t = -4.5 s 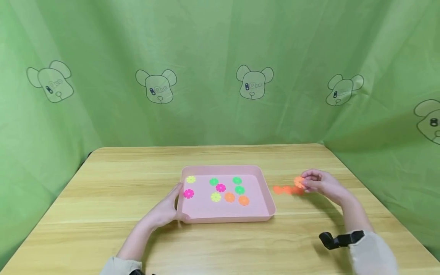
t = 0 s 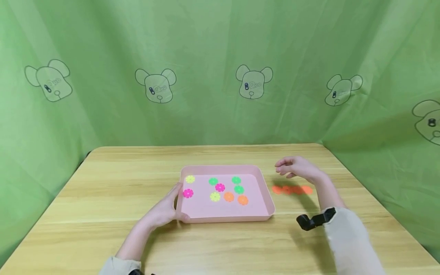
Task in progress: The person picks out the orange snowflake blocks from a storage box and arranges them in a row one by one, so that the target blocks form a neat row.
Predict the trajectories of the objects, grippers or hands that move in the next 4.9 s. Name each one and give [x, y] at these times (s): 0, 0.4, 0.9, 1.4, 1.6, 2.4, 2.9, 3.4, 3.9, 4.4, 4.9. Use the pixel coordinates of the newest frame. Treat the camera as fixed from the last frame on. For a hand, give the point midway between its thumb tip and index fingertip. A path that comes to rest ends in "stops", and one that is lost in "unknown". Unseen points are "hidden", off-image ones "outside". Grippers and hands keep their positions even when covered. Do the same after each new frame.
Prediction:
orange snowflake block: [229, 196] [229, 196] [229, 196] [229, 196] [229, 196] [229, 196] [230, 193] [231, 190] [230, 187] [234, 182] [251, 175]
right hand: [286, 167] [267, 166] [248, 175] [239, 190] [238, 192] [239, 195] [240, 192] [242, 189] [241, 186] [246, 179] [263, 173]

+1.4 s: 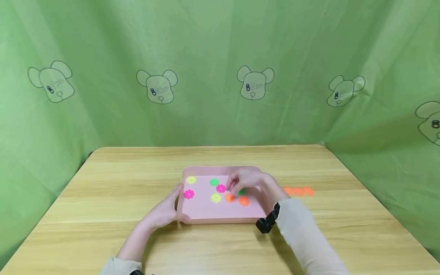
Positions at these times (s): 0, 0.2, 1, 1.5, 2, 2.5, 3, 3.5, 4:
orange snowflake block: [230, 198] [230, 198] [229, 197] [231, 194] [232, 191] [231, 188] [235, 183] [252, 177] [277, 176]
right hand: [240, 191] [239, 193] [240, 196] [241, 194] [243, 190] [242, 187] [247, 180] [264, 174] [289, 174]

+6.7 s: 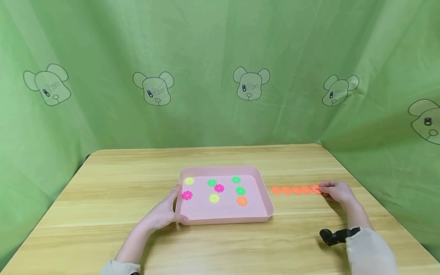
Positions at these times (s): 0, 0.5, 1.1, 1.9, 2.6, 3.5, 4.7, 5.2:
right hand: [328, 187] [328, 188] [327, 188] [328, 188] [302, 169] [258, 183] [253, 201] [254, 196]

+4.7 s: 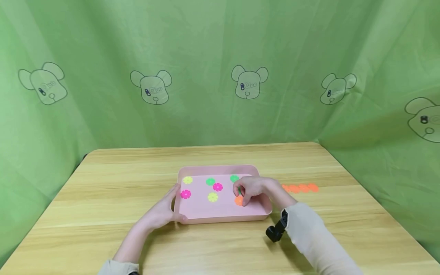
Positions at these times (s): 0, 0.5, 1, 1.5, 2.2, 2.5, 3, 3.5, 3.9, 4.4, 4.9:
orange snowflake block: [240, 200] [241, 199] [241, 197] [244, 191] [264, 181] [279, 178] [301, 175] [319, 177] [325, 182] [324, 185] [323, 186]
right hand: [252, 199] [253, 195] [253, 192] [256, 186] [276, 177] [290, 176] [314, 174] [331, 176] [336, 181] [334, 184] [335, 186]

